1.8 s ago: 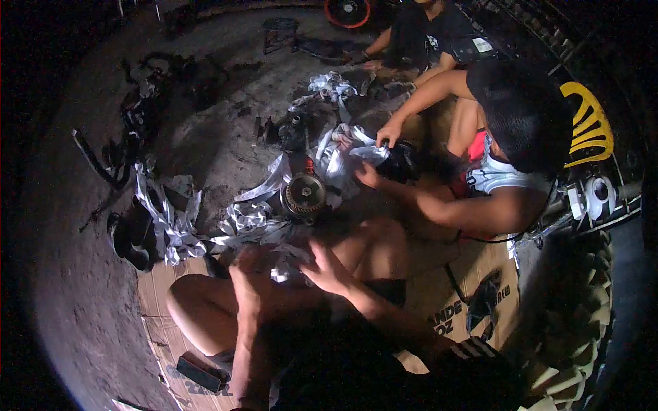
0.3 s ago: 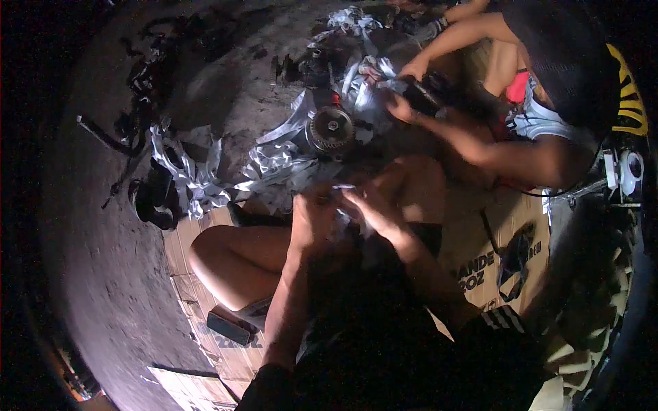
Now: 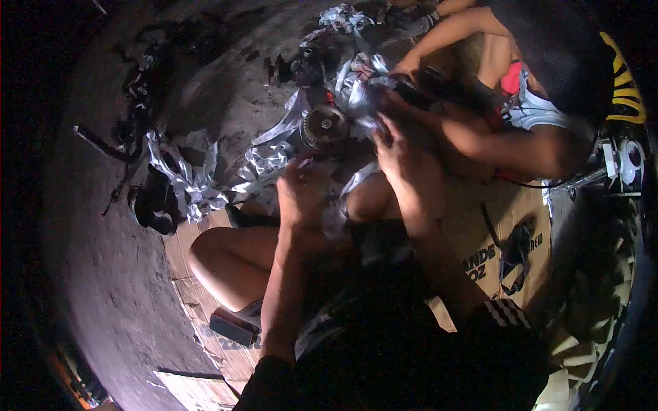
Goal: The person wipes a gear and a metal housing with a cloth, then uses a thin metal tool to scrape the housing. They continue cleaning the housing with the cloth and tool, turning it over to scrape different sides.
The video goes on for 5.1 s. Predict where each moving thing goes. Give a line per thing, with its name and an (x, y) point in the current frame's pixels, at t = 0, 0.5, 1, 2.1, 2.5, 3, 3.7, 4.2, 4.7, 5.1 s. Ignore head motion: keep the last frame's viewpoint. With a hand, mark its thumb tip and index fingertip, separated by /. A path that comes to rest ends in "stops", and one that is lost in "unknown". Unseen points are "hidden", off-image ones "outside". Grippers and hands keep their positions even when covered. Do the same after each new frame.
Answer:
metal housing with gear: (325, 126) (318, 126) (317, 126) (321, 129) (321, 129) (321, 129) (321, 129) (321, 128) (311, 129) (307, 120)
white cloth rag: (355, 183) (356, 160) (353, 159) (330, 156) (324, 156) (315, 161) (341, 153) (328, 203) (322, 197) (312, 195)
left hand: (322, 168)/(318, 154) (310, 139)/(306, 117) (315, 144)/(312, 125) (281, 183)/(281, 177) (320, 194)/(324, 188) (333, 185)/(327, 178) (322, 163)/(319, 155) (315, 167)/(317, 155) (294, 154)/(300, 145) (287, 142)/(288, 139)
right hand: (373, 129)/(375, 120) (352, 128)/(351, 122) (346, 140)/(345, 128) (328, 163)/(326, 151) (327, 155)/(326, 150) (314, 161)/(313, 155) (343, 159)/(338, 149) (315, 112)/(318, 95) (302, 113)/(305, 96) (300, 116)/(301, 97)

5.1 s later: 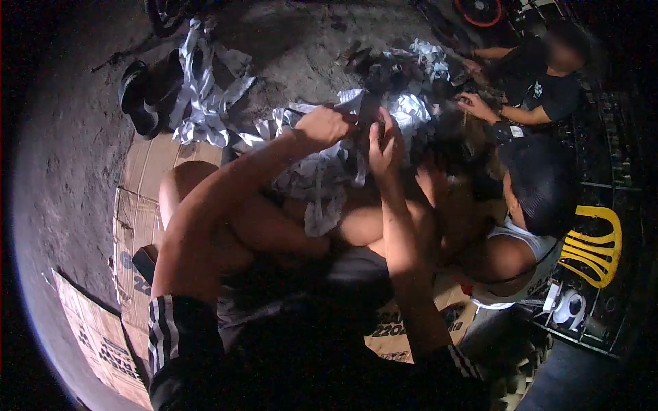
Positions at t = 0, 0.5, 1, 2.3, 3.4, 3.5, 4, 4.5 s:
metal housing with gear: (365, 125) (364, 135) (366, 122) (390, 151) (366, 139) stops
white cloth rag: (327, 195) (326, 196) (334, 186) (441, 190) (343, 115) (345, 119) (348, 122) (363, 116)
left hand: (339, 133)/(340, 131) (345, 136)/(352, 131) (354, 125)/(353, 121) (387, 210)/(391, 187) (352, 147)/(348, 149) stops
right hand: (374, 123)/(383, 107) (377, 124)/(383, 110) (379, 124)/(391, 110) (457, 185)/(446, 185) (347, 114)/(343, 113) (349, 126)/(345, 125) (353, 128)/(350, 125) (366, 119)/(366, 117)

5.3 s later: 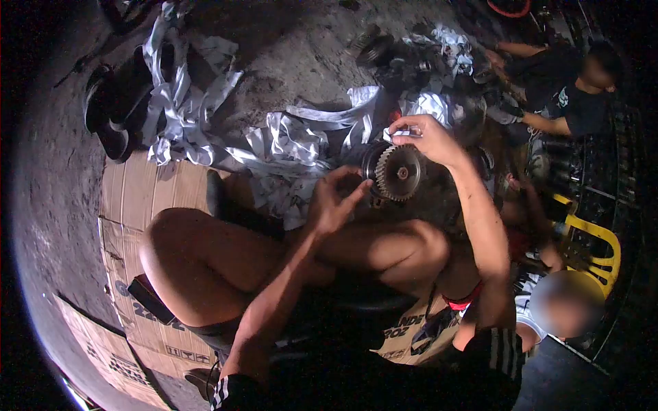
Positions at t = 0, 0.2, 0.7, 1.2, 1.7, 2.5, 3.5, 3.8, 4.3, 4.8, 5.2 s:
metal housing with gear: (393, 172) (393, 171) (393, 172) (392, 168) (392, 164) (392, 164) (392, 164) (392, 164) (392, 164) (356, 131) (316, 107)
white cloth rag: (397, 134) (397, 133) (408, 139) (419, 202) (383, 227) (360, 205) (373, 223) (407, 225) (398, 214) (387, 199) (383, 249)
left hand: (368, 183)/(362, 178) (368, 184)/(362, 178) (368, 185)/(363, 182) (369, 184)/(364, 180) (305, 158)/(314, 160) (311, 165)/(310, 161) (314, 168)/(313, 163) (325, 168)/(321, 163) (354, 207)/(352, 200) (359, 221)/(357, 210) (373, 250)/(375, 224)
right hand: (395, 144)/(390, 135) (394, 143)/(391, 134) (407, 147)/(404, 137) (419, 181)/(419, 178) (393, 198)/(392, 206) (364, 209)/(364, 203) (383, 225)/(383, 217) (418, 219)/(422, 212) (410, 200)/(405, 192) (409, 177)/(390, 170) (413, 237)/(399, 217)

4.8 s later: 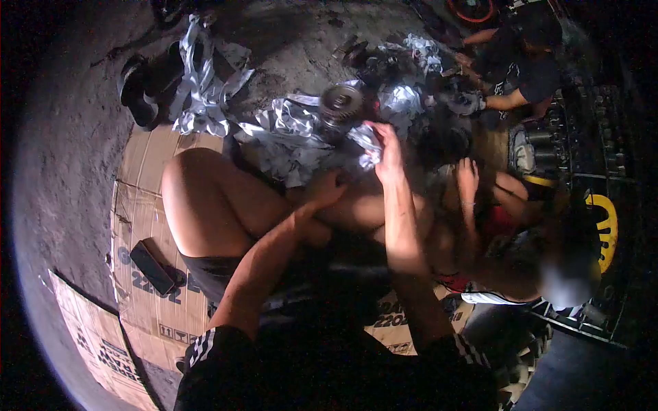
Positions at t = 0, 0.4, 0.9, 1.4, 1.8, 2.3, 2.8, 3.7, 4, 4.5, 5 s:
metal housing with gear: (341, 109) (307, 98) stops
white cloth rag: (366, 144) (357, 172) (372, 182) (345, 189) (350, 165) (358, 181) (333, 186) (288, 132) (268, 108) stops
left hand: (348, 181)/(346, 175) (358, 182)/(359, 164) (373, 198)/(374, 188) (328, 161)/(327, 173) (330, 169)/(327, 156) (346, 170)/(313, 134) (344, 158)/(337, 166) (279, 107)/(309, 114) (154, 91)/(178, 73) (154, 93)/(176, 79) (167, 93)/(185, 78)
right hand: (380, 123)/(366, 121) (386, 154)/(374, 146) (359, 209)/(374, 184) (356, 199)/(362, 200) (389, 173)/(388, 173) (369, 187)/(372, 188) (353, 195)/(354, 199) (314, 133)/(318, 122) (312, 78)/(307, 68) (310, 77)/(315, 77) (307, 78)/(314, 75)

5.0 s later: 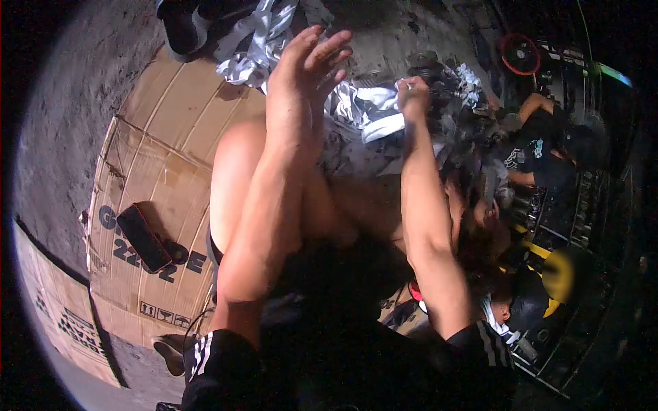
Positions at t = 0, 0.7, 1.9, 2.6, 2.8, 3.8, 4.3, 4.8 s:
white cloth rag: (380, 111) (365, 110) (340, 129) (381, 111) stops
left hand: (305, 41)/(318, 30) (305, 44)/(317, 33) (302, 51)/(318, 40) (392, 49)/(391, 37) (466, 51)/(458, 28) (376, 22)/(377, 15) (393, 80)/(393, 75) (362, 180)/(357, 167)
right hand: (394, 82)/(400, 82) (381, 92)/(387, 87) (358, 154)/(363, 144) (442, 118)/(433, 118) (452, 120)/(433, 123) unknown

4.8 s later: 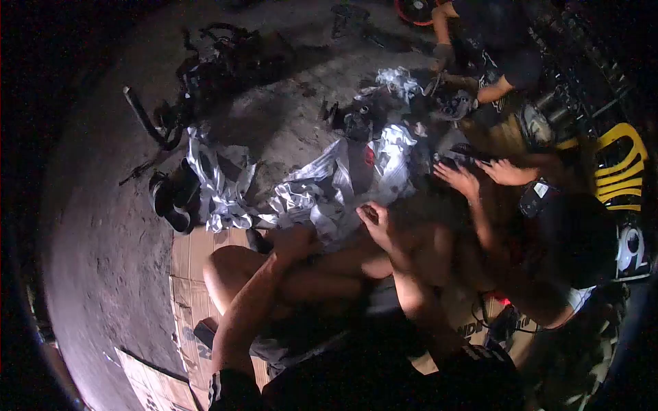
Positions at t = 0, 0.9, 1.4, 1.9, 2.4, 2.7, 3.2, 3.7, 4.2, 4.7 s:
metal housing with gear: (350, 119) (350, 119) (350, 121) (342, 127) (318, 139) (318, 139) (318, 139) (322, 134) (320, 140) (288, 194)
left hand: (316, 246)/(312, 238) (320, 232)/(318, 227) (327, 231)/(327, 227) (336, 239)/(341, 230) (336, 227)/(337, 217) (321, 215)/(318, 206) (307, 183)/(303, 183) (316, 151)/(310, 164) (306, 141)/(296, 153) (253, 192)/(242, 187)
right hand: (357, 210)/(359, 210) (346, 110)/(362, 103) (354, 137)/(361, 116) (341, 149)/(350, 126) (261, 125)/(280, 109) (301, 122)/(312, 109) (341, 131)/(350, 130) (341, 132)/(344, 133) (338, 143)/(346, 143) (268, 244)/(264, 235)

